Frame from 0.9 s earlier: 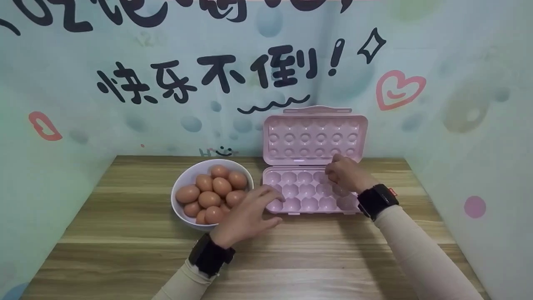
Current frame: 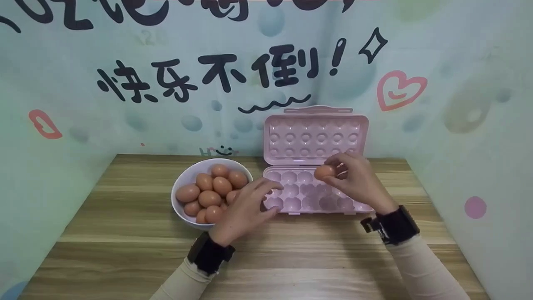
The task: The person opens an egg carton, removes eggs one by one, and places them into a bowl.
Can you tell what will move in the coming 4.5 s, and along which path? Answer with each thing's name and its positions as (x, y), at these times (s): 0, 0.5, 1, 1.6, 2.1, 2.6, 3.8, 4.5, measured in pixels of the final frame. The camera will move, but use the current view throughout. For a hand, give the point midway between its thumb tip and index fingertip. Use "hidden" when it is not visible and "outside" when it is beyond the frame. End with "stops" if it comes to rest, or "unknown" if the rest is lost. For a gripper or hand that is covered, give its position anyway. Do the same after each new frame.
brown egg: (324, 172) (302, 193) (292, 204) (267, 193) (227, 201) (226, 206) hidden (228, 206)
left hand: (280, 192) (282, 192) (292, 200) (267, 188) (230, 195) (228, 199) (253, 189) (283, 198)
right hand: (323, 168) (302, 186) (291, 196) (301, 189) (325, 172) (337, 166) (350, 161) (347, 171)

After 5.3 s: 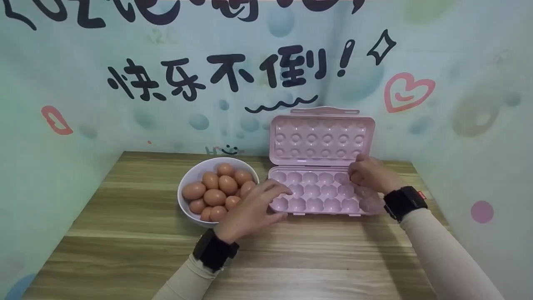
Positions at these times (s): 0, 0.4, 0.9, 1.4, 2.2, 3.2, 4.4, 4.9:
brown egg: (352, 171) (349, 167) (313, 192) (298, 207) (218, 195) (197, 206) stops
left hand: (288, 198) (286, 191) (289, 190) (299, 202) (221, 189) (200, 198) (174, 205) (163, 200)

